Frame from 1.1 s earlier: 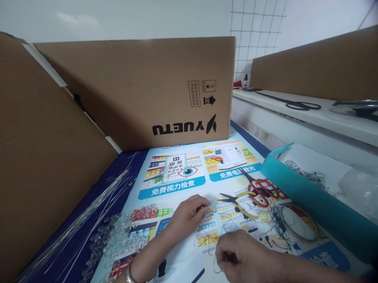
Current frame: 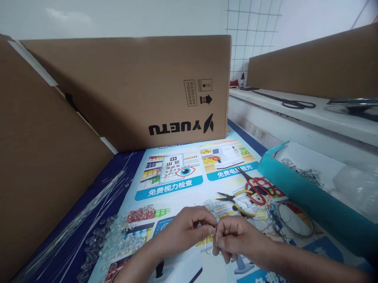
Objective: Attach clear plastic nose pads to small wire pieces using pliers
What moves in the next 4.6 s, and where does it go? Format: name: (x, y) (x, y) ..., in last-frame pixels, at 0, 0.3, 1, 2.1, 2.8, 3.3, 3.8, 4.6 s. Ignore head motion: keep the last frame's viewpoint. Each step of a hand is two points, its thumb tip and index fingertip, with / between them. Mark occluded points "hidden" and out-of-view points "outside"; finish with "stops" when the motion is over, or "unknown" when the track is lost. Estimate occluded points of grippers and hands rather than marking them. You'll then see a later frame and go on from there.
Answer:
small wire piece with clear nose pad: (216, 228) (215, 236) (212, 240) (216, 241) (213, 239) (214, 235) (215, 233) (218, 228)
left hand: (213, 229)/(218, 230) (214, 234)/(215, 237) (201, 238)/(210, 243) (202, 240)/(211, 242) (203, 240)/(206, 236) (210, 236)/(209, 232) (213, 234)/(209, 231) (223, 236)/(214, 226)
right hand: (218, 243)/(221, 244) (219, 245)/(222, 247) (221, 246)/(217, 244) (228, 259)/(229, 265) (227, 243)/(227, 253) (225, 243)/(225, 251) (225, 237)/(225, 245) (227, 230)/(227, 240)

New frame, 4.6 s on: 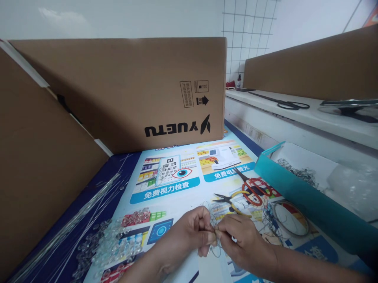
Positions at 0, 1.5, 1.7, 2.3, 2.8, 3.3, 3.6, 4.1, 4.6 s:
small wire piece with clear nose pad: (214, 230) hidden hidden (217, 228) (217, 225) (217, 225) (217, 223) (217, 227) (214, 223)
left hand: (218, 238)/(209, 228) (204, 228)/(211, 229) (197, 221)/(203, 222) (212, 237)/(215, 227) (219, 228)/(214, 230) (215, 225)/(215, 231) (215, 228)/(217, 234) (216, 229)/(216, 237) (214, 219)/(210, 224)
right hand: (223, 232)/(223, 242) (225, 232)/(226, 242) (226, 241)/(228, 251) (221, 225)/(226, 233) (223, 222)/(224, 229) (222, 226)/(219, 224) (220, 223)/(221, 226) (219, 233)/(213, 221) (221, 227)/(219, 229)

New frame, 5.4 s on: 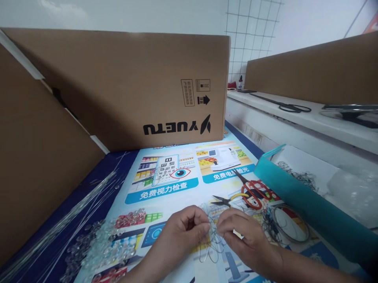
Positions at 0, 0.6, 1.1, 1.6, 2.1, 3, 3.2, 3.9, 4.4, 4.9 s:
small wire piece with clear nose pad: (213, 228) (213, 229) (212, 234) (213, 242) (214, 247) (213, 246) (214, 245) (214, 245) (214, 243) (216, 239)
left hand: (212, 224)/(207, 227) (211, 223)/(207, 228) (208, 228)/(205, 231) (208, 235)/(205, 239) (209, 236)/(208, 238) (209, 240)/(208, 243) (210, 239)/(208, 243) (212, 238)/(209, 240) (213, 238)/(211, 239) (214, 240)/(213, 239)
right hand: (225, 230)/(219, 237) (224, 234)/(221, 241) (225, 241)/(220, 249) (221, 248)/(221, 257) (220, 258)/(220, 272) (224, 266)/(210, 259) (223, 265)/(210, 258) (223, 268)/(213, 259) (223, 270)/(214, 262) (221, 270)/(216, 266)

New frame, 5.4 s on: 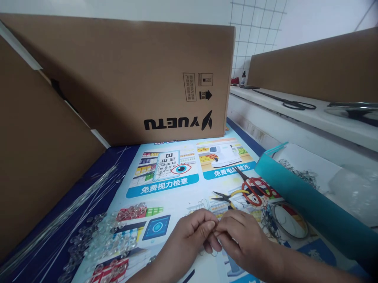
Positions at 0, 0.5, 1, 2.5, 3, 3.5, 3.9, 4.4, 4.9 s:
left hand: (217, 220)/(220, 230) (220, 232)/(220, 229) (223, 231)/(218, 230) (201, 228)/(211, 237) (205, 227)/(210, 236) (206, 230)/(210, 240) (204, 227)/(209, 236) (201, 231)/(208, 243) (211, 232)/(213, 239)
right hand: (222, 231)/(221, 238) (220, 216)/(224, 225) (221, 217)/(222, 227) (220, 238)/(220, 236) (220, 238)/(221, 234) (220, 238)/(223, 235) (220, 234)/(221, 235) (220, 239)/(221, 243) (221, 239)/(224, 243)

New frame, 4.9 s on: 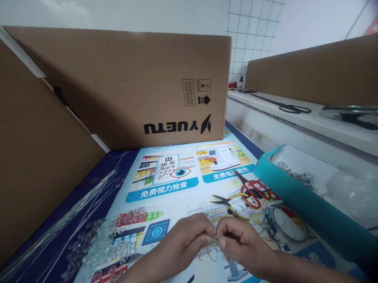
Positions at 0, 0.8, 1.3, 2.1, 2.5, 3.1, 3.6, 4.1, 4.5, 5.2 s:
small wire piece with clear nose pad: (216, 239) (216, 235) (219, 231) (218, 237) (217, 232) (215, 226) (214, 229) (217, 224) stops
left hand: (211, 235)/(213, 242) (213, 234)/(212, 241) (213, 231)/(216, 236) (216, 232)/(212, 243) (213, 231)/(209, 239) outside (211, 234)/(215, 236) (208, 230)/(214, 236) (219, 228)/(213, 233) (215, 229)/(212, 230)
right hand: (221, 242)/(224, 246) (221, 236)/(223, 241) (225, 233)/(224, 238) (224, 238)/(226, 243) (211, 244)/(216, 248) (217, 226)/(219, 232) (217, 227)/(221, 232) (221, 220)/(221, 227) (220, 227)/(218, 229) (217, 226)/(219, 231)

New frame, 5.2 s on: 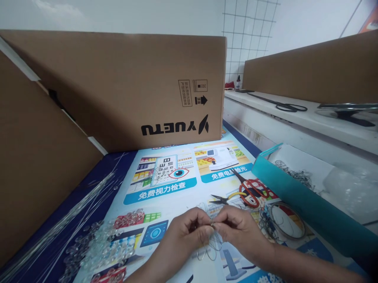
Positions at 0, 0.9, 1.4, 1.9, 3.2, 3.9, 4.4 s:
yellow-handled needle-nose pliers: (227, 201) (223, 197) (222, 202) (218, 210) (214, 219) stops
small wire piece with clear nose pad: (211, 225) (197, 208) stops
left hand: (212, 229)/(209, 230) (193, 205)/(195, 209) (197, 208)/(195, 215) (194, 203)/(191, 210) (194, 208)/(193, 212) stops
right hand: (214, 226)/(217, 231) (232, 202)/(228, 198) (223, 206)/(223, 198) (221, 213)/(221, 207) (217, 219)/(215, 235) stops

